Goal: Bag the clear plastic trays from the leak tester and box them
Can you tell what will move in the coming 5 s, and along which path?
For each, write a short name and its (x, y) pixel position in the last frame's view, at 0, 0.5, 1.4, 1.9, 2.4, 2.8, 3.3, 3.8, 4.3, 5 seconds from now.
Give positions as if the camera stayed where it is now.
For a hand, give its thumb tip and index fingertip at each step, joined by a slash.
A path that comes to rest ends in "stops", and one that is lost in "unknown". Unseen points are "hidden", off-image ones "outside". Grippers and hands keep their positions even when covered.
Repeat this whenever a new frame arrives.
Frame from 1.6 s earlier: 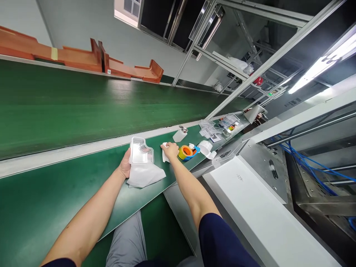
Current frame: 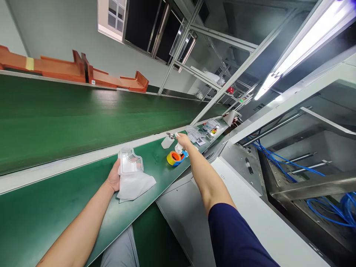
empty white foam bag: (135, 185) (135, 186) (135, 186) (134, 188) (125, 191) (128, 192) (128, 194) (130, 191) stops
white wiping cloth: (179, 147) (176, 146) (171, 147) (173, 163) (137, 187) (133, 182) (132, 182) (141, 179) (147, 179) (148, 180)
left hand: (119, 158)/(134, 160) (120, 158)/(135, 161) (116, 156)/(137, 158) (114, 159)/(138, 159) (115, 168)/(139, 160) (117, 168)/(140, 160) (119, 165)/(139, 160) (115, 167)/(140, 160) stops
right hand: (176, 136)/(174, 137) (175, 138)/(171, 138) (173, 137)/(176, 140) (173, 152)/(172, 154) (133, 177)/(127, 177) (131, 175)/(122, 171) (129, 174)/(122, 173) (140, 171)/(139, 175) (147, 174)/(139, 176) (147, 174)/(144, 178)

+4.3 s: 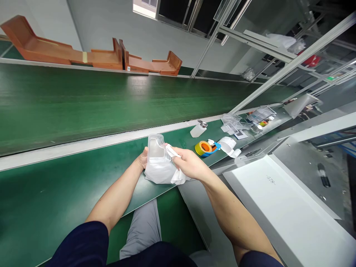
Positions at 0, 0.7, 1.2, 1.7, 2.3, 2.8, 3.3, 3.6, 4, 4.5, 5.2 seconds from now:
white wiping cloth: (175, 165) (176, 165) (177, 165) (166, 156) (161, 152) (170, 156) (201, 183) (204, 185) (203, 179) (194, 162) (189, 159)
right hand: (176, 159)/(168, 160) (176, 160)/(173, 163) (177, 161)/(169, 162) (171, 163)/(161, 155) (166, 158)/(160, 149) (176, 160)/(167, 155) (200, 173)/(190, 163) (203, 175)/(194, 164) (201, 168)/(194, 160) (195, 158)/(192, 153) (189, 155)/(188, 149)

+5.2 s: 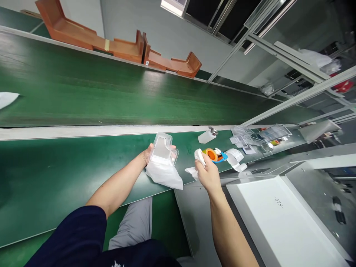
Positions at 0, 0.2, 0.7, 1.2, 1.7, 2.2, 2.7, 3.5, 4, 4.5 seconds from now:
white wiping cloth: (196, 164) (178, 161) (168, 154) (173, 155) (181, 161) (174, 159) (168, 154) (173, 158) (168, 154) (180, 159)
left hand: (151, 144)/(175, 148) (153, 144)/(175, 147) stops
right hand: (197, 160)/(195, 153) (178, 166)/(172, 155) (174, 160)/(167, 148) (179, 161)/(173, 149) (186, 169)/(179, 154) (180, 167)/(173, 153) (176, 160)/(170, 152) (180, 165)/(175, 158) (176, 160)/(170, 154) (188, 166)/(181, 158)

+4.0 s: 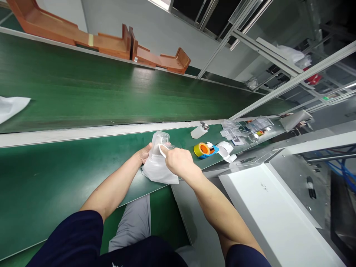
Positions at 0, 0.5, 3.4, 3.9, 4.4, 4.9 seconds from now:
empty white foam bag: (159, 171) (159, 170) (69, 138) (117, 182) (152, 262) hidden
white wiping cloth: (162, 151) (174, 155) (189, 150) (189, 150) (189, 150) hidden
white foam bag with black part: (10, 108) (10, 108) (13, 110) (86, 156) (129, 213) hidden
left hand: (150, 144)/(171, 146) (149, 143)/(169, 144) (47, 118)/(31, 120) (105, 160)/(101, 160) (161, 241)/(146, 217) unknown
right hand: (171, 157)/(164, 151) (182, 161)/(175, 154) unknown

